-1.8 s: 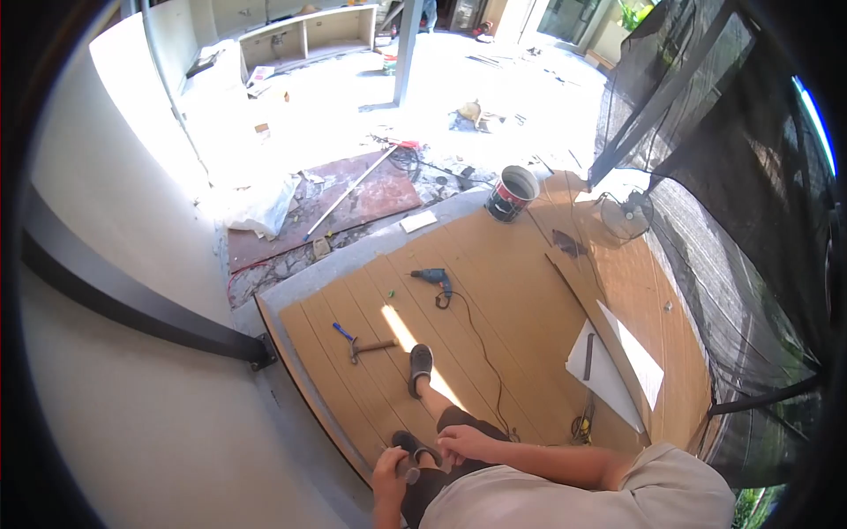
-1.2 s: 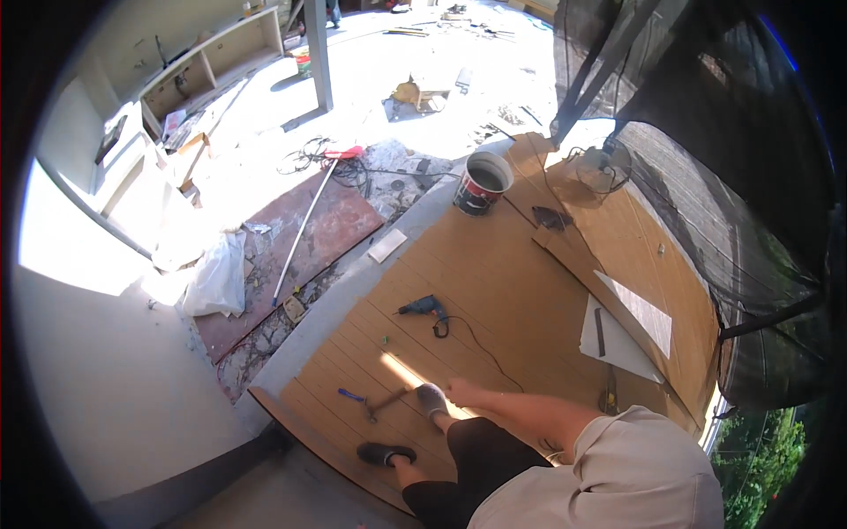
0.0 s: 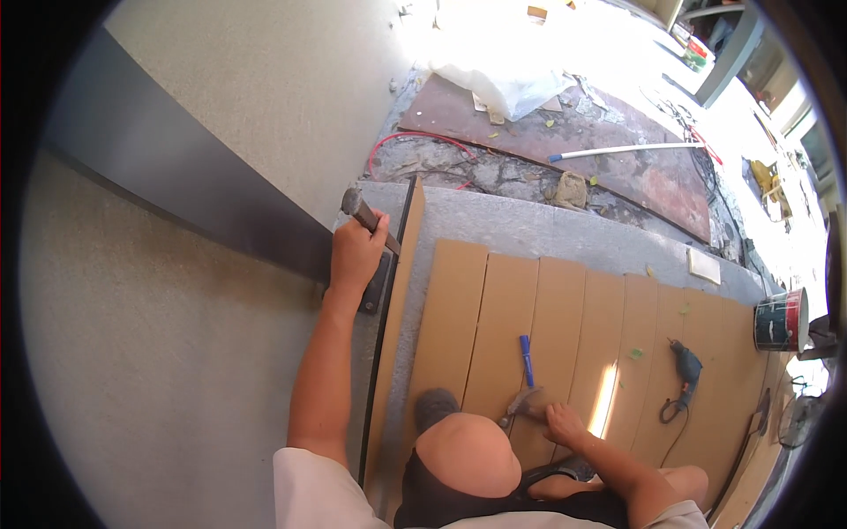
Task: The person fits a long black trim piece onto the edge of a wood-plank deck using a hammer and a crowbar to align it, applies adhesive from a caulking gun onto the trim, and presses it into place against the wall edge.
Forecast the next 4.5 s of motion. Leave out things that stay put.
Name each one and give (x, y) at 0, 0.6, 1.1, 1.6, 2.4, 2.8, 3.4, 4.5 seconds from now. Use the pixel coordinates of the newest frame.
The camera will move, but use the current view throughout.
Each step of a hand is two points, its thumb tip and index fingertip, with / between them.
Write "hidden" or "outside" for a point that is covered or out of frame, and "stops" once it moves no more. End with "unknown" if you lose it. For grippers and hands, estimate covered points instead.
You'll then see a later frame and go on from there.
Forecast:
claw hammer with wooden handle: (532, 411) (537, 366) (491, 192) (442, 147) (635, 242) (620, 324) (565, 317) (582, 285)
flat steel chisel bar: (371, 221) (385, 211) (384, 210) (399, 267) (408, 286) (437, 332) (415, 347) (365, 344)
long tan deck plank with black underside: (393, 324) (388, 327) (380, 325) (399, 323) (412, 322) (418, 299) (413, 306) (387, 316)
left hand: (385, 216)/(379, 221) (396, 221)/(387, 221) (394, 221)/(386, 224) (401, 267)/(394, 268) (412, 288)/(404, 283) (460, 324)/(453, 318) (426, 338)/(419, 331) (384, 332)/(374, 328)
right hand: (546, 427)/(552, 415) (539, 392)/(542, 373) (471, 246)/(485, 212) (418, 198)/(450, 178) (636, 263)/(645, 256) (629, 353)/(642, 334) (571, 337)/(576, 331) (586, 305)/(586, 295)

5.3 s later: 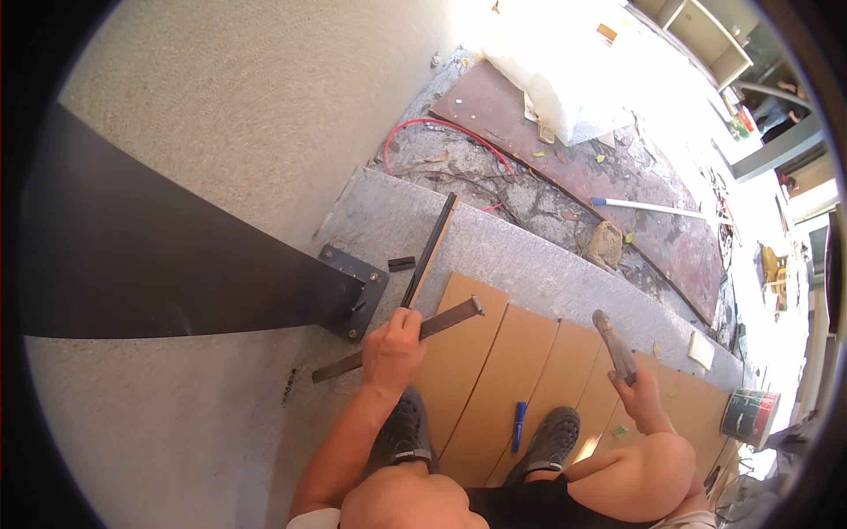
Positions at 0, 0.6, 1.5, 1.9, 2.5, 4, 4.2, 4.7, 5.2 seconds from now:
claw hammer with wooden handle: (618, 354) (692, 327) (685, 272) (674, 263) (615, 307) (715, 210) (769, 188) (671, 218) (772, 223)
flat steel chisel bar: (397, 340) (495, 279) (466, 245) (461, 244) (435, 250) (497, 208) (496, 206) (480, 208) (487, 209)
long tan deck plank with black underside: (408, 307) (382, 333) stops
left hand: (424, 330)/(416, 328) (544, 266)/(520, 267) (494, 216)/(476, 242) (485, 221)/(469, 247) (453, 232)/(443, 253) (516, 184)/(497, 207) (516, 180)/(496, 204) (505, 184)/(486, 207) (505, 185)/(486, 209)
right hand: (614, 378)/(621, 371) (679, 349)/(689, 327) (657, 314)/(663, 315) (663, 320)/(664, 320) (599, 350)/(609, 342) (704, 236)/(690, 242) (750, 226)/(730, 229) (677, 248)/(676, 257) (728, 257)/(703, 258)

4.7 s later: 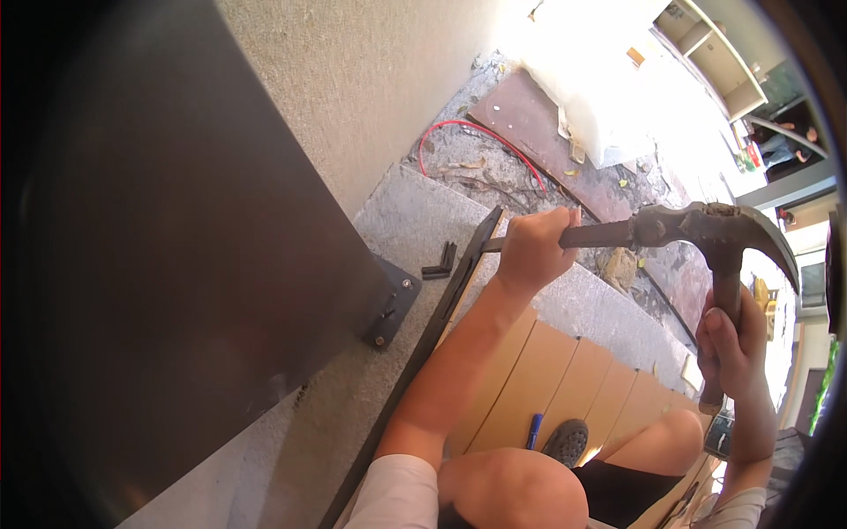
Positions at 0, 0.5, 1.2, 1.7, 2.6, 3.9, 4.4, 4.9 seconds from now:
claw hammer with wooden handle: (725, 278) (797, 298) (705, 285) (643, 337) (619, 375) (619, 397) stops
flat steel chisel bar: (561, 238) (567, 240) (545, 271) (562, 322) (568, 319) (568, 310) stops
long tan deck plank with black underside: (421, 350) (421, 350) (421, 350) (421, 350) (421, 350) (417, 359) (413, 367) (394, 373)
short black plastic offcut: (435, 272) (435, 272) (435, 272) (435, 272) (435, 272) (485, 146) stops
longer black plastic offcut: hidden hidden hidden (419, 230) (419, 230) (419, 230) (467, 139) (466, 128)
left hand: (582, 215)/(561, 235) (579, 215)/(558, 236) (574, 264)/(556, 271) (587, 339)/(578, 339) (572, 344)/(573, 345) (393, 434)/(382, 422) (392, 431)/(379, 421) (387, 424)/(373, 420)
right hand: (735, 311)/(726, 312) (770, 327)/(750, 320) (690, 302)/(690, 297) (640, 352)/(646, 345) (616, 384)/(624, 382) (433, 205)/(437, 199) (491, 150)/(493, 144) (521, 340)/(528, 335)

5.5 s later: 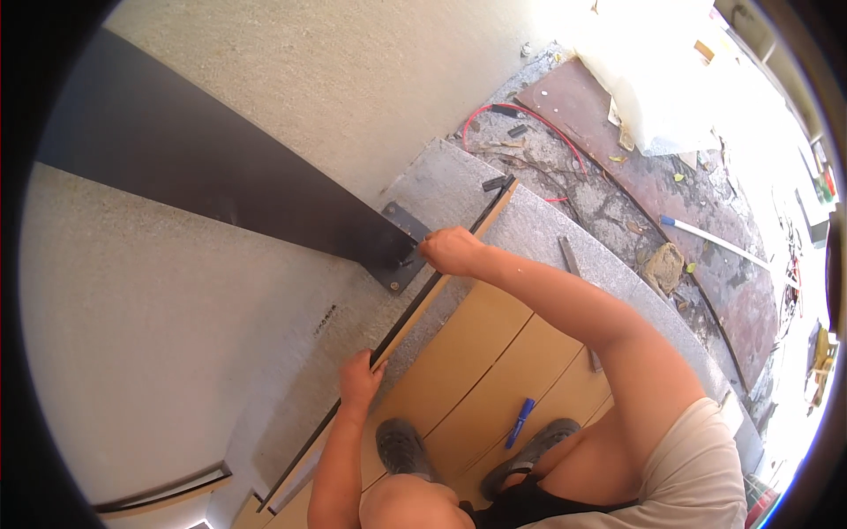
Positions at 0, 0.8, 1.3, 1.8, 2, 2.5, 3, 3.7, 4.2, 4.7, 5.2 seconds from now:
long tan deck plank with black underside: (390, 344) (462, 257) (409, 334) (405, 336) (393, 350) (358, 398) (347, 393) (353, 403) (360, 402) (343, 409) (367, 377)
left hand: (384, 362)/(372, 357) (392, 366)/(380, 361) (392, 372)/(381, 362) (389, 360)/(375, 355) (376, 378)/(361, 367) (336, 420)/(321, 416) (313, 413)/(301, 411) (315, 410)/(312, 413) (319, 407)/(317, 411) (309, 422)/(310, 424) (314, 421)/(307, 420)
right hand: (429, 256)/(430, 253) (402, 255)/(405, 254) (468, 167)/(472, 166) (526, 191)/(529, 175) (510, 200)/(506, 181) (530, 174)/(524, 162) (523, 162)/(523, 150) (490, 198)/(499, 183) (490, 200)/(506, 187) (460, 231)/(482, 217) (457, 258)/(483, 231)

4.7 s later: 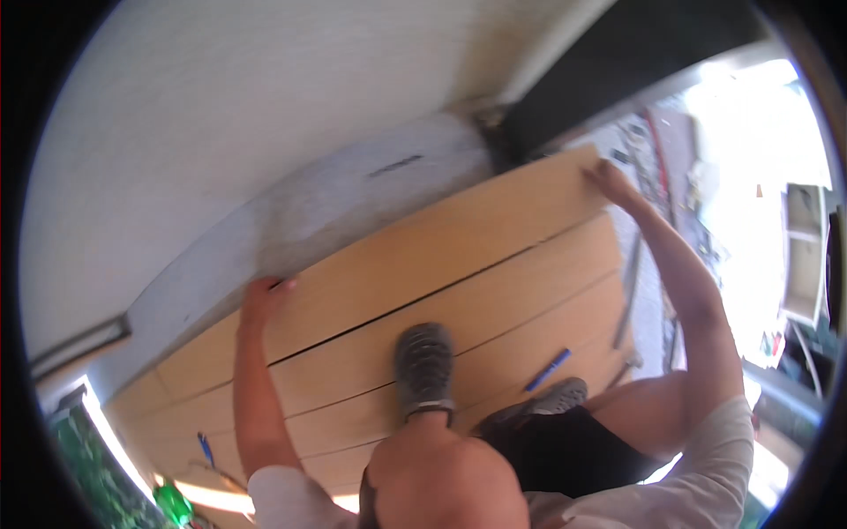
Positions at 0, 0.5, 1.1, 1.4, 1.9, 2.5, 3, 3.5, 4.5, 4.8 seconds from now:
long tan deck plank with black underside: (364, 278) (428, 253) (438, 250) (429, 249) (431, 257) (446, 258) (443, 255) (449, 248) (450, 251) (444, 246)
left hand: (306, 278)/(299, 281) (310, 279)/(298, 274) (318, 293)/(299, 272) (323, 293)/(303, 274) (324, 245)/(322, 251) (321, 250)/(320, 251) (323, 247)/(320, 248) (327, 243)/(322, 248) (339, 248)/(335, 259) (337, 247)/(333, 258)
right hand: (594, 173)/(608, 175) (588, 194)/(610, 187) (588, 199)/(612, 187) (588, 201)/(613, 187) (595, 207)/(615, 186) (599, 206)/(604, 191) (597, 208)/(621, 185) (587, 187)/(615, 185) (587, 189)/(609, 174) (586, 187)/(610, 174)

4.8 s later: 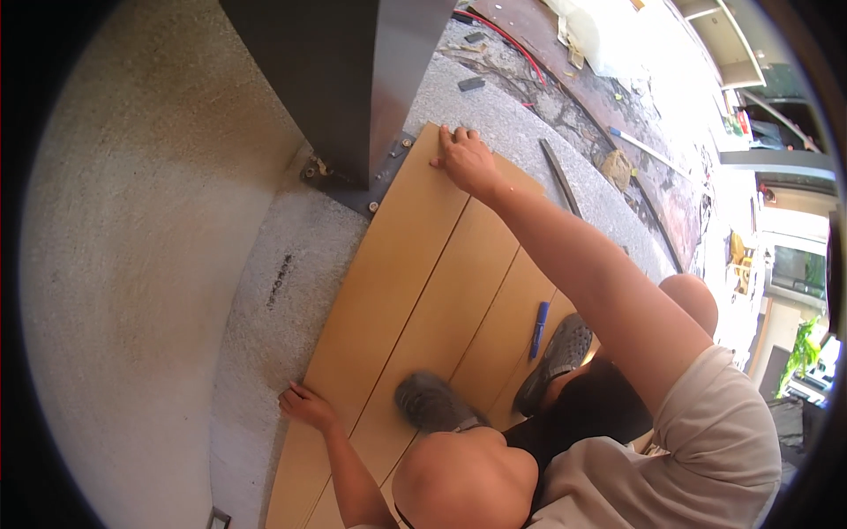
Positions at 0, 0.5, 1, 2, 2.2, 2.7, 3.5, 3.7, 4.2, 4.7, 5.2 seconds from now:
long tan deck plank with black underside: (357, 324) (385, 301) (389, 304) (356, 351) (351, 350) (344, 365) (342, 359) (347, 350) (372, 319) stops
blue marker pen: (539, 329) (539, 329) (539, 329) (539, 329) (539, 329) (539, 329) (539, 329) (539, 329) (539, 329) (539, 329) (599, 263)
left hand: (292, 382)/(298, 390) (288, 382)/(293, 390) (314, 366)/(306, 371) (320, 362)/(310, 363) (320, 362)/(311, 363) (319, 363)/(308, 363) (318, 366)/(309, 365) (317, 362)/(308, 361) (317, 364)/(297, 361) (345, 404)/(320, 393) (353, 404)/(331, 392)
right hand: (434, 159)/(447, 126) (436, 161)/(449, 134) (438, 163)/(451, 135) (414, 149)/(410, 140) (413, 145)/(411, 143) (413, 144)/(414, 141) (361, 278)/(347, 241) (371, 278)/(356, 240) (428, 294)/(412, 260) (540, 319)/(554, 310) (614, 270)/(609, 261)

